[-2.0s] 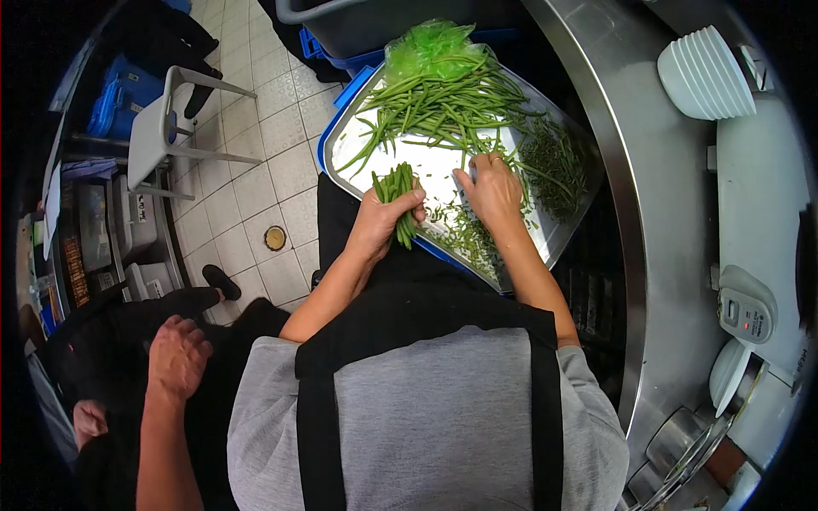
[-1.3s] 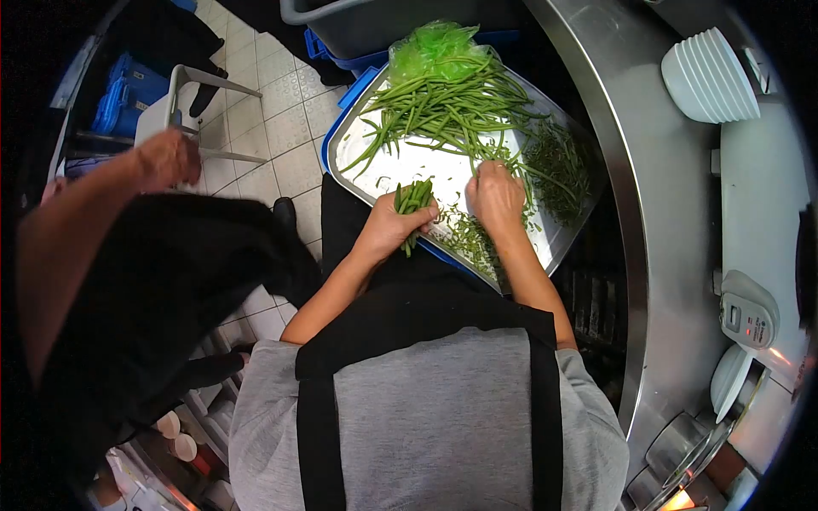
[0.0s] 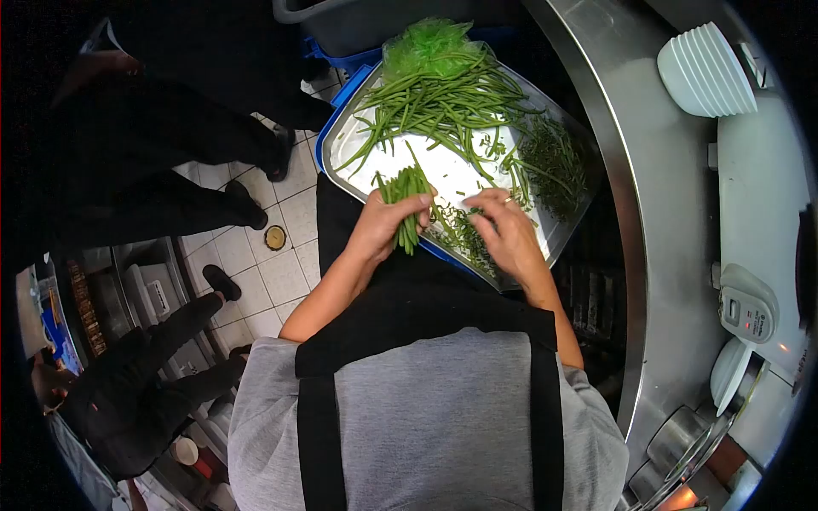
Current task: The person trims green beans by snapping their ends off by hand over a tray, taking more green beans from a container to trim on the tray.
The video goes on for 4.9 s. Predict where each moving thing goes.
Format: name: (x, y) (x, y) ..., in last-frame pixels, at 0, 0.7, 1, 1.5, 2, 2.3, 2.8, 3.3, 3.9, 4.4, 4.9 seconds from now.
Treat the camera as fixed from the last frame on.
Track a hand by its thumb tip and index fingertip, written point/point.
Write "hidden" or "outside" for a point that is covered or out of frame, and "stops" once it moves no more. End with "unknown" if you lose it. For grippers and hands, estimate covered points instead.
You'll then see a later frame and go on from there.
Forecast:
bunch of green beans: (405, 204) (368, 194) (387, 194) (418, 198) (408, 201) (390, 193) (304, 190) (288, 198) (329, 185) (334, 190) (335, 194)
left hand: (430, 197)/(434, 196) (387, 183)/(391, 177) (410, 193)/(407, 194) (424, 211)/(421, 200) (434, 197)/(432, 198) (414, 178)/(415, 175) (312, 174)/(314, 162) (281, 180)/(286, 174) (327, 165)/(333, 159) (335, 172)/(342, 166) (336, 175)/(343, 170)
right hand: (478, 212)/(473, 201) (447, 183)/(450, 182) (449, 206)/(453, 200) (454, 211)/(454, 204) (480, 193)/(478, 187) (453, 212)/(446, 210) (437, 182)/(431, 183) (397, 214)/(398, 209) (457, 204)/(454, 195) (488, 167)/(492, 159) (443, 219)/(444, 211)

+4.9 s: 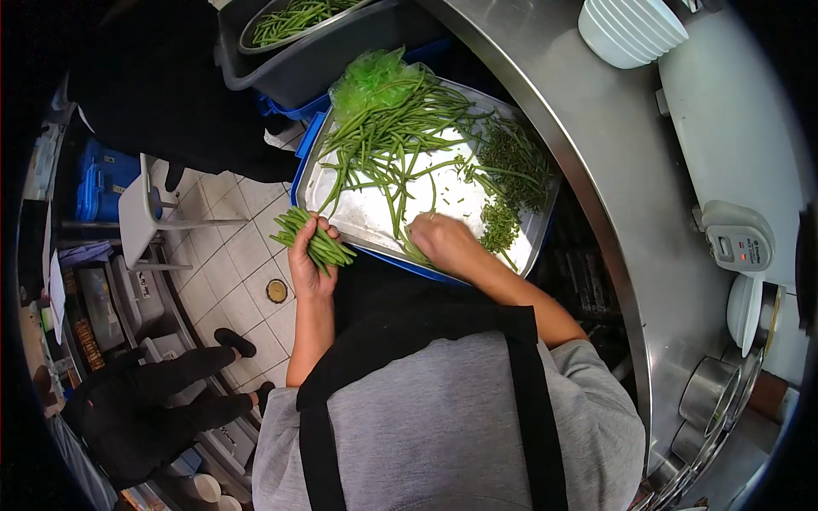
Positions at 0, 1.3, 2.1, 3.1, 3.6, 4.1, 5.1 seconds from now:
bunch of green beans: (313, 239) (397, 236) (373, 228) (387, 230) (392, 236) (374, 230) (285, 8)
left hand: (310, 222)/(315, 216) (418, 235)/(418, 235) (386, 213)/(389, 212) (410, 227)/(407, 219) (413, 233)/(409, 236) (380, 211)/(390, 210) outside
right hand: (418, 239)/(417, 232) (437, 213)/(433, 211) (419, 239)/(414, 235) (415, 216)/(414, 213) (433, 203)/(427, 210) (427, 237)/(427, 241) (489, 223)/(485, 220)

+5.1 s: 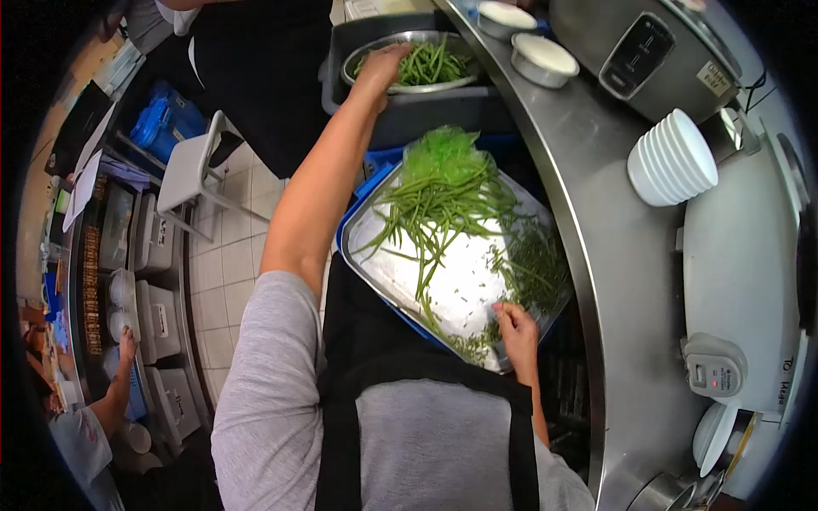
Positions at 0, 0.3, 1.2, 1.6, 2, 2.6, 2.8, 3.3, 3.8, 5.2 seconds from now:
bunch of green beans: hidden hidden (421, 283) (421, 278) (420, 271) (384, 255) (403, 275) (426, 283) (419, 270) (432, 301)
left hand: (408, 48)/(400, 49) (415, 194)/(416, 188) (414, 287)/(414, 282) (427, 278)/(433, 284) (416, 266)/(425, 266) (389, 265)/(394, 263) (416, 279)/(416, 273) (438, 291)/(433, 293) (429, 270)/(435, 272) (444, 308)/(442, 307)
right hand: (501, 312)/(498, 309) (503, 305)/(503, 297) (444, 285)/(443, 279) (462, 278)/(457, 274) (444, 295)/(438, 301) (443, 274)/(436, 266) (446, 280)/(442, 277) (453, 278)/(453, 276) (446, 297)/(438, 300) (459, 298)/(459, 295)

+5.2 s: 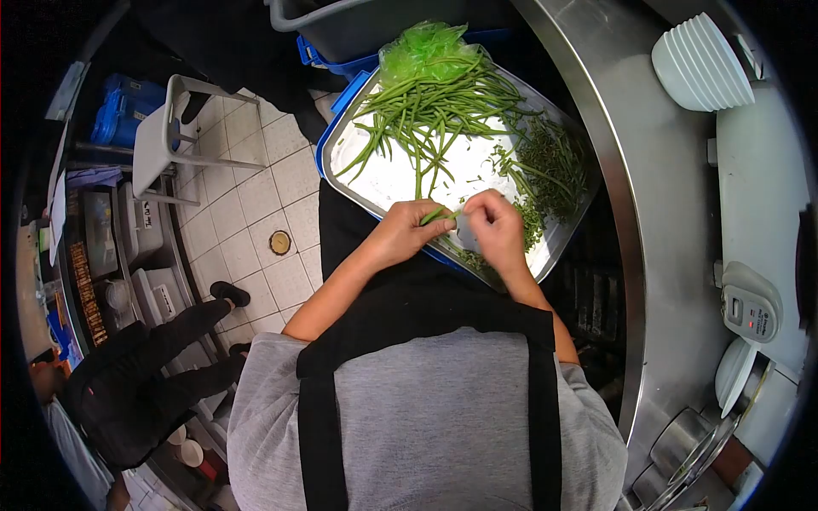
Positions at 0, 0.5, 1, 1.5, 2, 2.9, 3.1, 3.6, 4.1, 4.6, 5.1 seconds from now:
bunch of green beans: (435, 216) (409, 191) (404, 189) (409, 199) (445, 222) (401, 193) (375, 189) (434, 224) (432, 219) (416, 200) (390, 189)
left hand: (450, 223)/(448, 221) (426, 189)/(434, 196) (419, 187)/(428, 191) (431, 202)/(434, 204) (452, 230)/(453, 221) (421, 187)/(429, 192) (394, 177)/(404, 181) (437, 231)/(443, 218) (444, 225)/(441, 220) (437, 200)/(443, 205) (409, 183)/(417, 185)
right hand: (467, 209)/(467, 206) (458, 225)/(452, 225) (472, 216)/(464, 220) (463, 249)/(468, 246) (479, 220)/(480, 219) (466, 208)/(461, 209) (455, 202)/(453, 205) (459, 231)/(465, 228) (474, 221)/(474, 214) (479, 202)/(470, 193) (454, 216)/(449, 220)

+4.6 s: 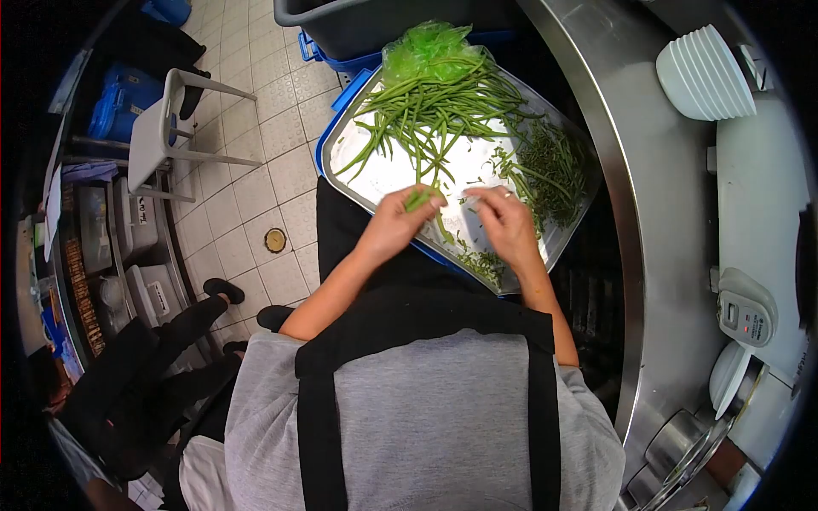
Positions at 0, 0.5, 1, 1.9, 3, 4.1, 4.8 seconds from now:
bunch of green beans: (418, 201) (392, 190) (340, 191) (437, 214) (369, 194) (447, 213) (410, 192)
left hand: (440, 202)/(444, 207) (411, 184)/(419, 186) (354, 169)/(357, 175) (455, 223)/(449, 219) (382, 174)/(396, 179) (445, 223)/(448, 210) (438, 191)/(435, 194)
right hand: (481, 204)/(472, 195) (455, 217)/(450, 222) (421, 213)/(420, 213) (476, 199)/(475, 200) (479, 194)/(470, 201) (475, 220)/(478, 212) (514, 195)/(510, 181)

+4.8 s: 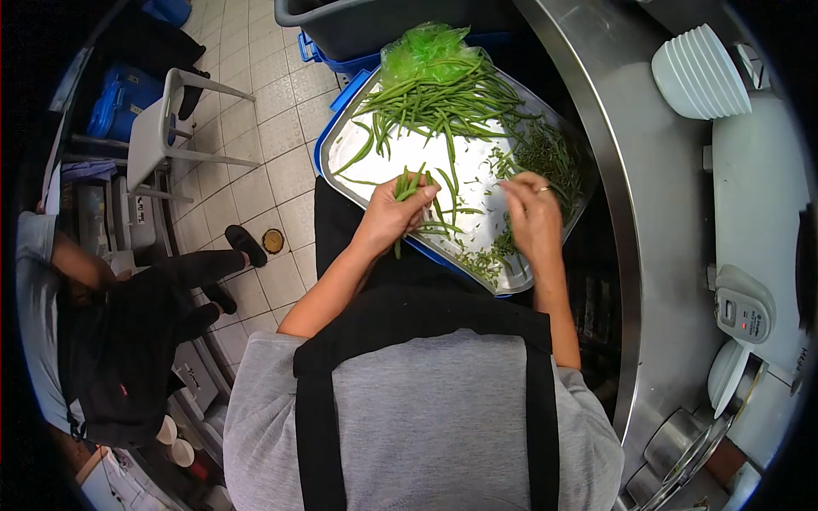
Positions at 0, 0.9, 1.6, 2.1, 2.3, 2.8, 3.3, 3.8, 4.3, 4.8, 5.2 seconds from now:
bunch of green beans: (408, 190) (354, 185) (436, 220) (408, 187) (399, 183) (387, 190) (411, 203) (417, 198) (404, 193) (379, 181) (434, 211)
left hand: (435, 190)/(433, 193) (367, 162)/(376, 162) (439, 232)/(437, 220) (433, 188)/(426, 192) (425, 184)/(420, 188) (409, 182)/(413, 188) (426, 214)/(423, 207) (438, 208)/(432, 210) (434, 194)/(429, 196) (403, 187)/(398, 185) (437, 221)/(439, 209)
right hand: (511, 194)/(507, 180) (487, 200)/(482, 211) (470, 221)/(473, 218) (456, 231)/(452, 223) (459, 228)/(455, 227) (462, 206)/(460, 210) (457, 233)/(457, 227) (495, 207)/(493, 204) (463, 215)/(456, 224) (438, 217)/(444, 217) (459, 212)/(462, 209)

